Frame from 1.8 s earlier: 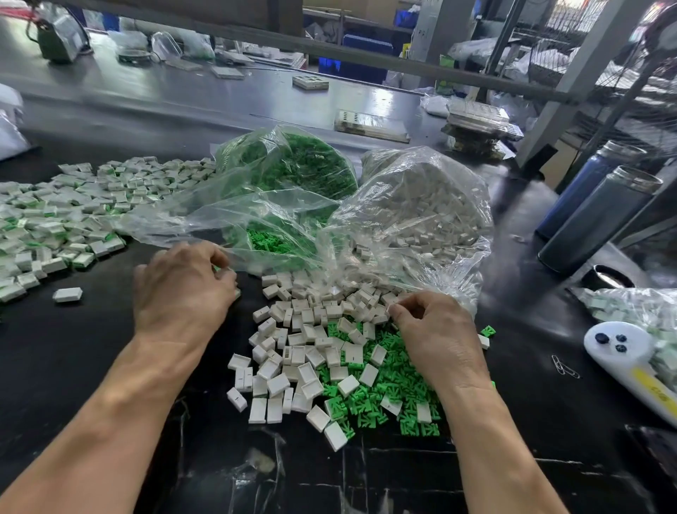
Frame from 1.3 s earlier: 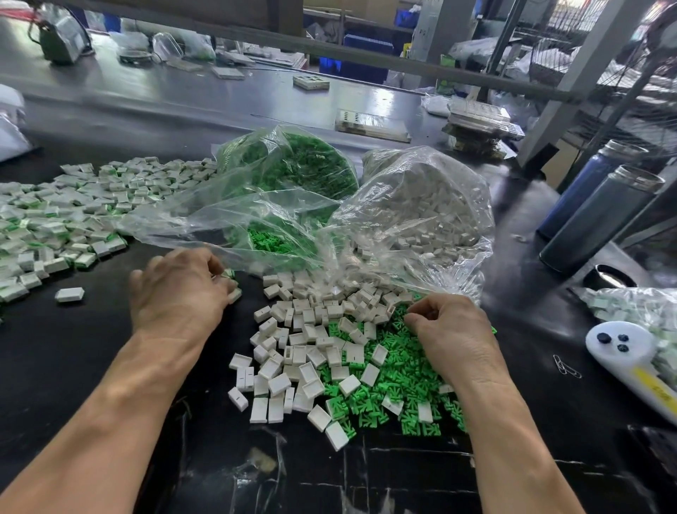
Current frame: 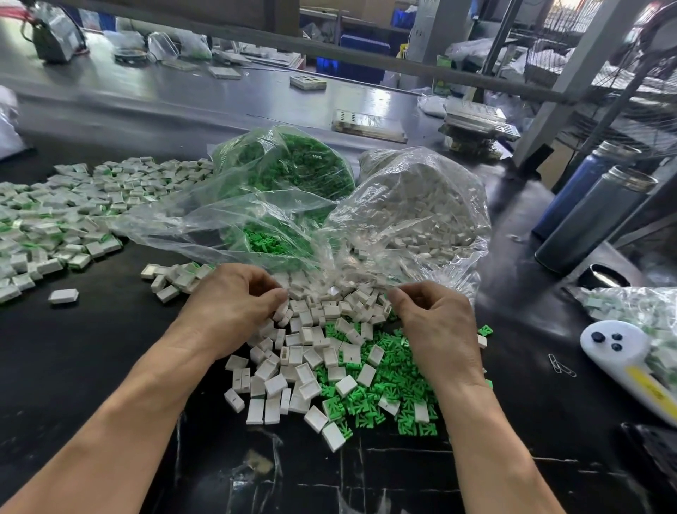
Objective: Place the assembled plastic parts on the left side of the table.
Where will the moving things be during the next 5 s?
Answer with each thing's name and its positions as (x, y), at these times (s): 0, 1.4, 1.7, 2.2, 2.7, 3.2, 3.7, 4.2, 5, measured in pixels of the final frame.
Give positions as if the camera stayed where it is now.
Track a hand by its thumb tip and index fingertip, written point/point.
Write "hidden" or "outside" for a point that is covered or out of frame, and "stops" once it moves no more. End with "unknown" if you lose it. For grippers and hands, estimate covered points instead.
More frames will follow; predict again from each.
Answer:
small white plastic housing: hidden (333, 289) (335, 292) (333, 292) (336, 289) (334, 300) (335, 298) (355, 299) (366, 299)
small green plastic clip: hidden (346, 287) (347, 290) (343, 291) (343, 287) (350, 291) (358, 295) (366, 300) hidden
left hand: (289, 287)/(287, 291) (341, 301)/(339, 281) (341, 304)/(344, 286) (334, 295)/(341, 278) (339, 294)/(338, 282) (328, 306)/(335, 295) (325, 303)/(338, 295) (358, 302)/(360, 295) (372, 305)/(371, 300)
right hand: (389, 286)/(390, 293) (355, 288)/(351, 292) (351, 292)/(349, 300) (346, 296)/(344, 293) (348, 294)/(344, 290) (339, 307)/(337, 304) (346, 306)/(337, 304) (377, 267)/(337, 311) (376, 272)/(332, 280)

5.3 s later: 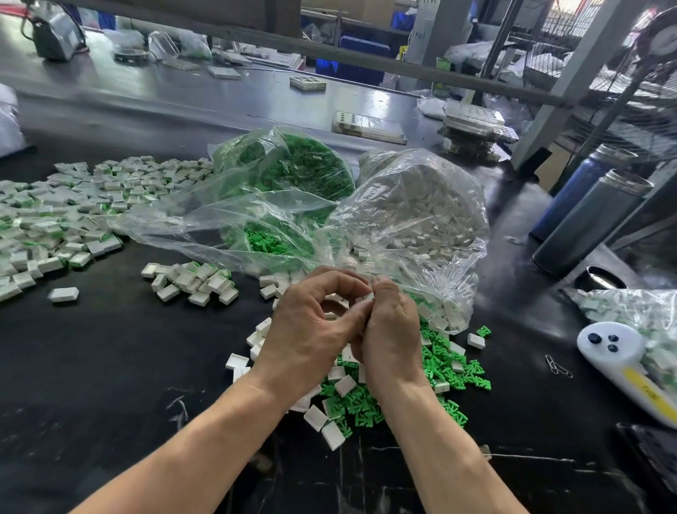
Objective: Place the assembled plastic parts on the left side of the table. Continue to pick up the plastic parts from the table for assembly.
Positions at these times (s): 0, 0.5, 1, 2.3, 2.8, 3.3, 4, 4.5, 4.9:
small white plastic housing: (366, 298) (358, 293) (344, 283) hidden hidden hidden hidden hidden hidden
small green plastic clip: hidden (368, 291) (350, 281) hidden hidden hidden hidden hidden hidden
left hand: (370, 303)/(371, 299) (365, 299)/(365, 294) (356, 292)/(347, 273) (230, 265)/(221, 259) (226, 267)/(210, 260) (300, 300)/(278, 304) (293, 300)/(296, 299) (325, 298)/(326, 289) (336, 295)/(339, 282)
right hand: (378, 270)/(332, 281) (385, 264)/(340, 303) (358, 279)/(352, 287) (391, 290)/(391, 307) (415, 300)/(410, 304) (402, 317)/(408, 317) (393, 307)/(392, 302) (377, 294)/(367, 286) (361, 295)/(357, 281)

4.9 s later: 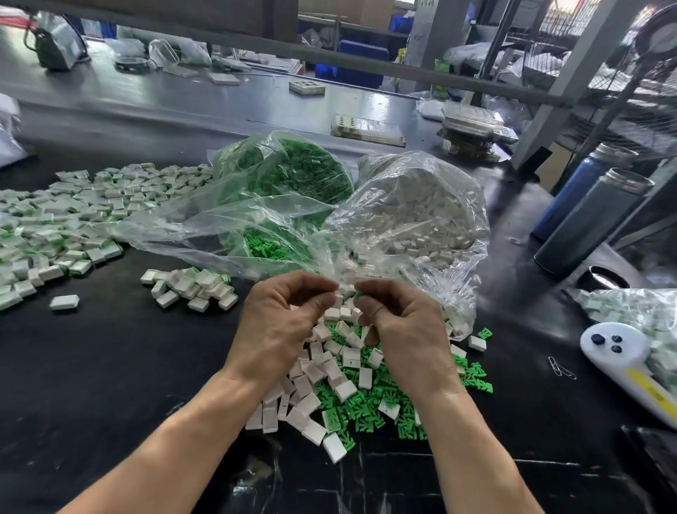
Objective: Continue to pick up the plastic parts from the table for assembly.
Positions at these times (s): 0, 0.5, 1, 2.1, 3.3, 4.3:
small white plastic housing: (333, 294) (337, 293) (340, 294) (339, 302) (361, 298) (365, 298)
small green plastic clip: (357, 294) (346, 291) (344, 292) hidden (370, 298) hidden
left hand: (335, 299)/(338, 287) (336, 297)/(337, 287) (336, 300)/(342, 288) (325, 308)/(342, 297) (365, 303)/(365, 295) (372, 304)/(370, 299)
right hand: (360, 299)/(356, 285) (351, 300)/(343, 285) (347, 307)/(345, 296) (344, 308)/(340, 309) (380, 268)/(340, 318) (374, 276)/(332, 283)

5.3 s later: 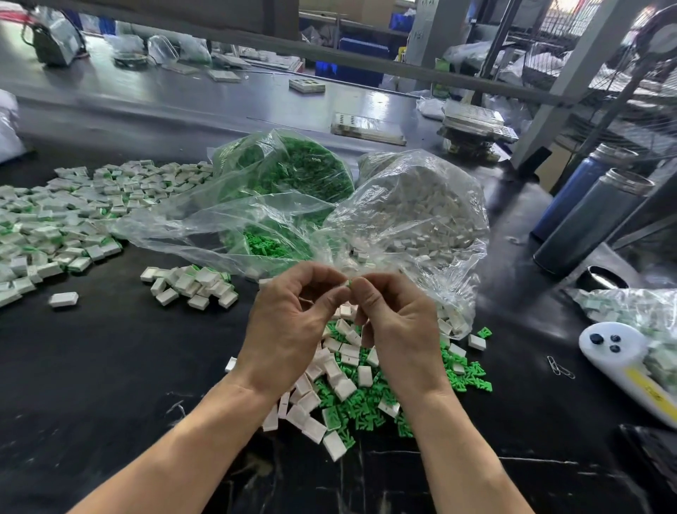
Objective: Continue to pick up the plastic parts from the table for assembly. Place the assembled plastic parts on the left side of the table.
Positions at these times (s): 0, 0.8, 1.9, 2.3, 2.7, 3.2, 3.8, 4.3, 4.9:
small white plastic housing: (345, 285) (281, 290) hidden hidden hidden hidden hidden hidden hidden
left hand: (352, 290)/(347, 279) (306, 287)/(299, 276) (255, 269)/(241, 280) (267, 290)/(265, 283) (277, 297)/(282, 281) (292, 304)/(299, 291) (294, 309)/(310, 295) (316, 326)/(323, 312) (334, 298)/(333, 286)
right hand: (355, 282)/(351, 288) (368, 282)/(363, 298) (406, 307)/(412, 316) (407, 326)/(414, 312) (410, 315)/(410, 295) (405, 311)/(406, 299) (398, 300)/(391, 288) (390, 291)/(382, 276) (363, 295)/(360, 277)

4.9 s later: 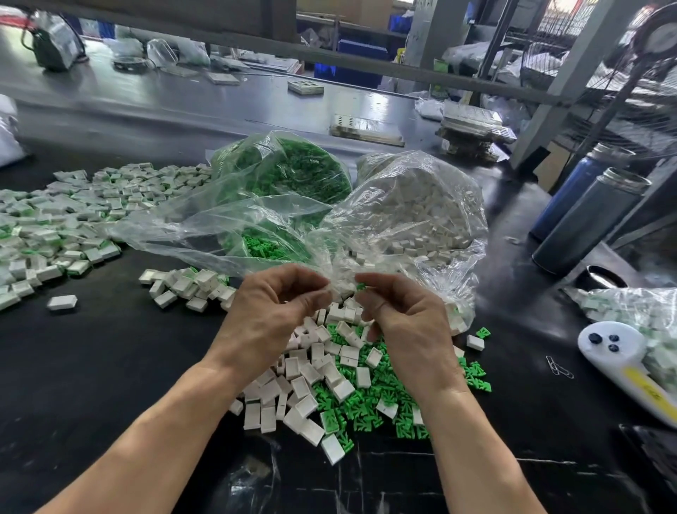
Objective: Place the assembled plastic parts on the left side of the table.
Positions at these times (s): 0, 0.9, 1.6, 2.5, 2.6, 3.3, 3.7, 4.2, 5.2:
small white plastic housing: (331, 288) (338, 288) (338, 294) (333, 302) (334, 303) (345, 298) (351, 295) (357, 301) (357, 298)
small green plastic clip: (361, 286) (349, 283) (346, 293) hidden hidden (358, 299) (362, 292) (367, 301) hidden
left hand: (331, 300)/(330, 287) (335, 295)/(335, 287) (334, 295)/(336, 288) (333, 309)/(344, 290) (334, 311)/(345, 293) (350, 306)/(351, 288) (360, 304)/(357, 292) (364, 312)/(362, 304) (361, 306)/(359, 300)
right hand: (361, 296)/(357, 278) (351, 294)/(350, 275) (350, 297)/(350, 286) (345, 304)/(342, 313) (345, 306)/(343, 316) (375, 270)/(332, 305) (374, 268)/(333, 307) (372, 273)/(332, 311) (368, 276)/(323, 294)

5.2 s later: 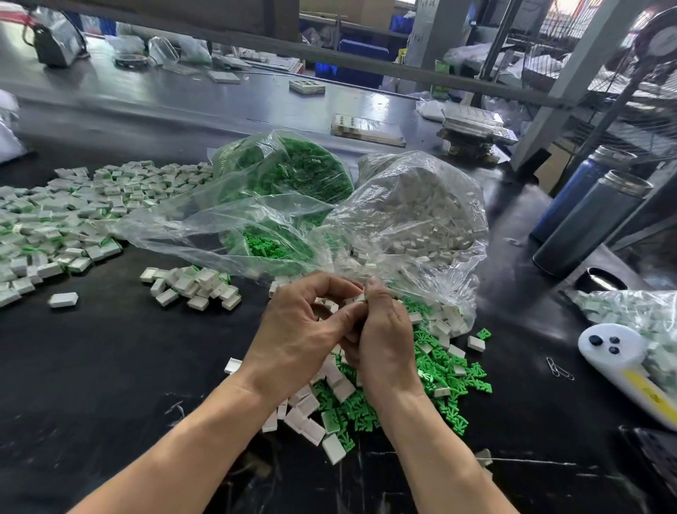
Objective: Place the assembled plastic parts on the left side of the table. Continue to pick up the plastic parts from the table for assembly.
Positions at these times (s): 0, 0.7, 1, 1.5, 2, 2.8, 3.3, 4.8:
small white plastic housing: (360, 298) (339, 294) (341, 299) hidden hidden hidden hidden hidden
left hand: (363, 306)/(362, 300) (351, 303)/(341, 284) (352, 308)/(347, 293) (246, 275)/(240, 272) (229, 279)/(222, 273) (281, 287)/(267, 285) (283, 289)/(274, 276) (338, 297)/(330, 291)
right hand: (371, 276)/(326, 294) (349, 288)/(344, 294) (354, 290)/(347, 300) (389, 284)/(386, 307) (400, 297)/(403, 319) (398, 321)/(399, 324) (390, 328)/(392, 321) (401, 304)/(400, 315)

